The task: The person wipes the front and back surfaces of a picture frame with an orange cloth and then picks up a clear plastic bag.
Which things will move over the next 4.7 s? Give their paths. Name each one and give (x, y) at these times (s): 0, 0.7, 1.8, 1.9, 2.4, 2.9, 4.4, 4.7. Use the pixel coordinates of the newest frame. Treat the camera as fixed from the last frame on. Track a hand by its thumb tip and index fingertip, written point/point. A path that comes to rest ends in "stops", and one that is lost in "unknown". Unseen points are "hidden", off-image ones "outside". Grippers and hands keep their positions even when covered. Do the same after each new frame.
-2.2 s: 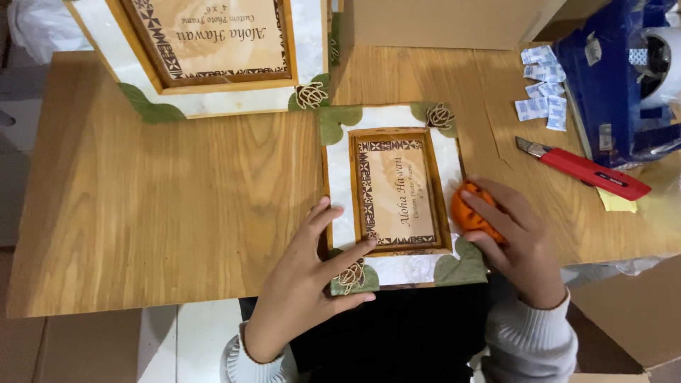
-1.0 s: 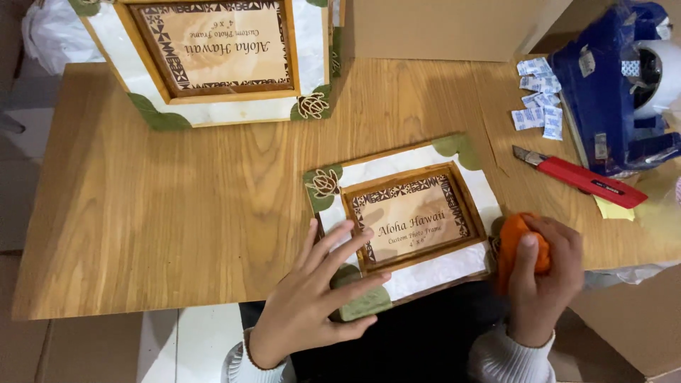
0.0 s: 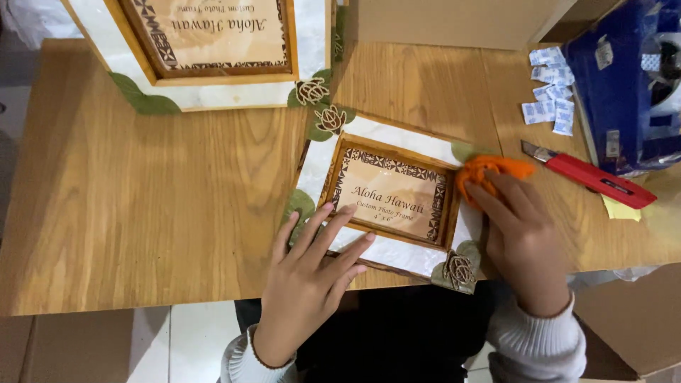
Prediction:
orange cloth: (487, 176) (542, 243) (439, 132) (374, 110) (418, 130) (479, 140) (492, 257) (539, 313)
left hand: (363, 261)/(374, 232) (359, 262)/(371, 235) (369, 261)/(376, 235) (368, 263)/(374, 237) (369, 260)/(374, 236) (370, 259)/(376, 231) (370, 261)/(376, 230) (407, 296)/(395, 237)
right hand: (487, 201)/(470, 185) (550, 274)/(529, 264) (465, 126)/(440, 118) (392, 115)/(361, 103) (416, 160)/(392, 134) (478, 170)/(464, 143) (507, 279)/(495, 257) (561, 329)/(539, 316)

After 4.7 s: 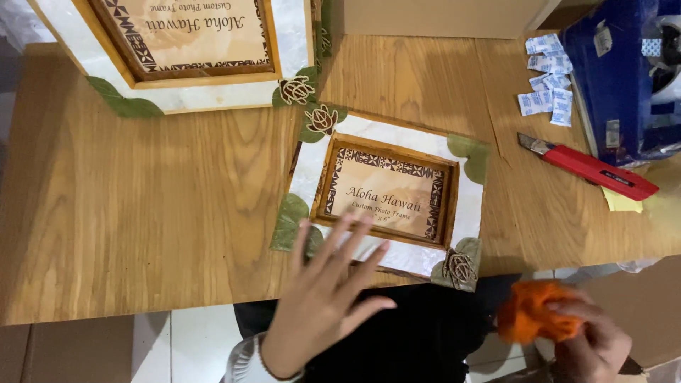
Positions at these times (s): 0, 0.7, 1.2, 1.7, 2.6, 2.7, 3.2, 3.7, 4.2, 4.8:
white picture frame with green corners and tan back: (385, 196) (425, 247) (427, 244) (418, 250) (463, 216) (450, 216) (428, 232) (394, 243) (443, 211) (396, 234)
orange cloth: (537, 312) (661, 304) (521, 352) (592, 287) (476, 284) (462, 296) (482, 291) (557, 262) (531, 333) (483, 329)
left hand: (402, 299)/(386, 241) (405, 288)/(402, 292) (393, 276)/(395, 281) (379, 285)/(385, 287) (404, 303)/(353, 263) (396, 296)/(394, 257) (350, 300)/(368, 286) (315, 302)/(319, 296) (348, 306)/(289, 265) (387, 305)/(393, 318)
right hand: (559, 328)/(537, 314) (617, 266)/(568, 263) (492, 351)/(508, 350) (552, 316)/(553, 319) (455, 288)/(437, 279) (424, 294)/(429, 301) (443, 311)/(433, 304) (519, 275)/(572, 252) (514, 344)/(515, 359) (455, 363)/(458, 345)

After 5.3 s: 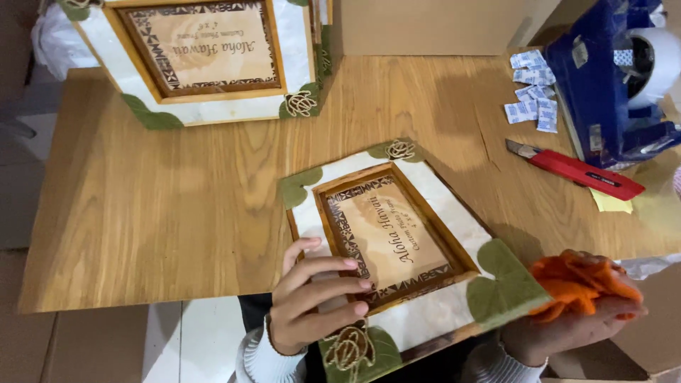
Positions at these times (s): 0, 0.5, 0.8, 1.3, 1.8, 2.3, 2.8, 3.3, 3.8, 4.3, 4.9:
white picture frame with green corners and tan back: (388, 236) (431, 287) (388, 206) (387, 188) (374, 184) (376, 204) (374, 208) (374, 215) stops
orange cloth: (580, 285) (528, 285) (498, 285) (530, 269) (469, 261) (455, 251) (465, 248) (408, 127) (347, 142) (434, 152) (395, 172)
left hand: (371, 298)/(361, 292) (287, 308)/(306, 270) (231, 241)/(255, 203) (288, 210)/(304, 186) (313, 228)/(301, 201) (315, 296)/(336, 276) (302, 302)/(303, 301) (340, 123)/(341, 130) (337, 116)/(351, 111) (353, 139)/(354, 135) (350, 139)/(354, 135)
right hand: (634, 312)/(620, 282) (528, 279)/(534, 263) (540, 298)/(539, 271) (569, 269)/(573, 249) (471, 277)/(506, 254) (450, 265)/(444, 240) (469, 253)/(459, 222) (403, 149)/(405, 116) (358, 148)/(340, 134) (441, 156)/(425, 151) (391, 174)/(391, 164)

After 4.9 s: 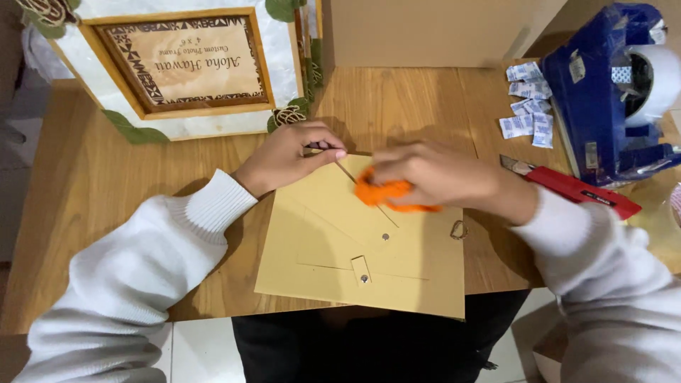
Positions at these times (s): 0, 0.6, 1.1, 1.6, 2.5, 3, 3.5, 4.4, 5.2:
white picture frame with green corners and tan back: (365, 234) (363, 232) (365, 243) (369, 237) (358, 186) (353, 186) (354, 185) (350, 186) (365, 190)
orange cloth: (385, 191) (421, 243) (443, 192) (447, 180) (420, 208) (460, 230) (394, 229) (466, 221) (391, 200)
left hand: (340, 157)/(344, 152) (339, 154)/(342, 151) (344, 158)/(345, 159) (364, 338)/(398, 288) (389, 261)/(393, 231) (385, 264)/(397, 213) (389, 285)/(389, 169) (365, 272)/(386, 166) (309, 187)/(310, 151)
right hand: (382, 194)/(381, 183) (419, 241)/(396, 238) (458, 215)/(440, 208) (454, 193)/(446, 181) (446, 196)/(422, 200) (441, 218)/(420, 213) (376, 227)/(359, 216) (473, 231)/(471, 235) (379, 204)/(363, 193)

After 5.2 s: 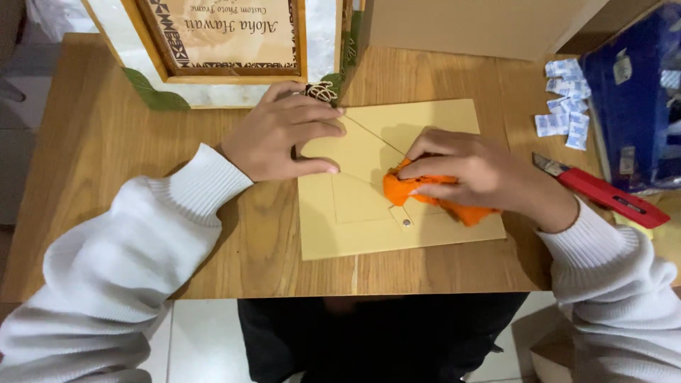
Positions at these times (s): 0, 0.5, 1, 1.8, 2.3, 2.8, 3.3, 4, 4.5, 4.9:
white picture frame with green corners and tan back: (394, 179) (395, 181) (415, 212) (418, 214) (417, 215) (408, 214) (412, 213) (420, 213) stops
orange cloth: (426, 191) (359, 165) (359, 180) (357, 230) (419, 176) (406, 145) (341, 181) (387, 223) (377, 220) (378, 136)
left hand: (336, 171)/(342, 133) (311, 189)/(319, 105) (321, 216)/(348, 119) (330, 207)/(351, 131) (350, 203)/(355, 136) (351, 201)/(358, 155) (336, 165)/(361, 154) (349, 234)/(359, 108) (350, 228)/(370, 127) (346, 172)/(348, 100)
right hand: (411, 195)/(397, 181) (346, 157)/(341, 151) (343, 189)/(331, 178) (396, 208)/(361, 205) (398, 156)/(400, 142) (383, 160)/(371, 135) (369, 147)/(370, 144) (420, 163)/(398, 188) (402, 190)/(401, 183) (369, 149)/(379, 129)

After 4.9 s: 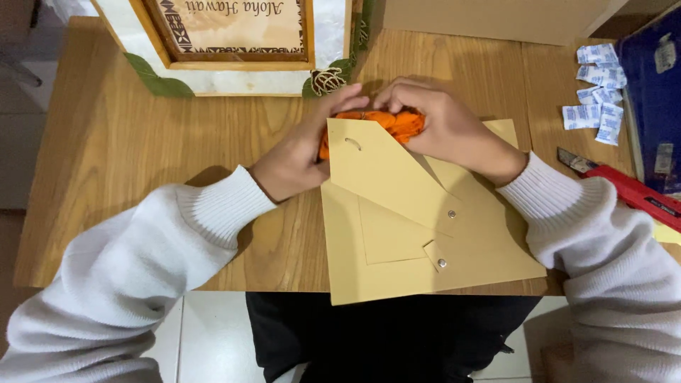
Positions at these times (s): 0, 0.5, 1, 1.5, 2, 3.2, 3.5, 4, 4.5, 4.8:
white picture frame with green corners and tan back: (429, 211) (425, 208) (426, 218) (422, 221) (425, 222) (440, 204) (450, 204) (429, 209) (432, 208) (422, 162)
orange cloth: (388, 126) (429, 66) (410, 145) (431, 98) (354, 264) (511, 133) (513, 61) (533, 44) (537, 35) (528, 34)
left hand: (355, 164)/(357, 87) (349, 158)/(356, 98) (356, 158)/(363, 129) (351, 173)/(361, 141) (348, 171)/(362, 143) (356, 229)/(414, 239) (388, 250)/(427, 244) (387, 253)/(402, 242) (379, 235)/(394, 220) (375, 194)/(398, 189)
right hand: (379, 139)/(390, 118) (439, 64)/(451, 32) (399, 152)/(367, 134) (414, 93)/(414, 73) (373, 286)/(360, 280) (533, 121)/(524, 126) (515, 66)/(520, 40) (528, 57)/(537, 15) (533, 60)/(539, 8) (530, 50)/(533, 9)

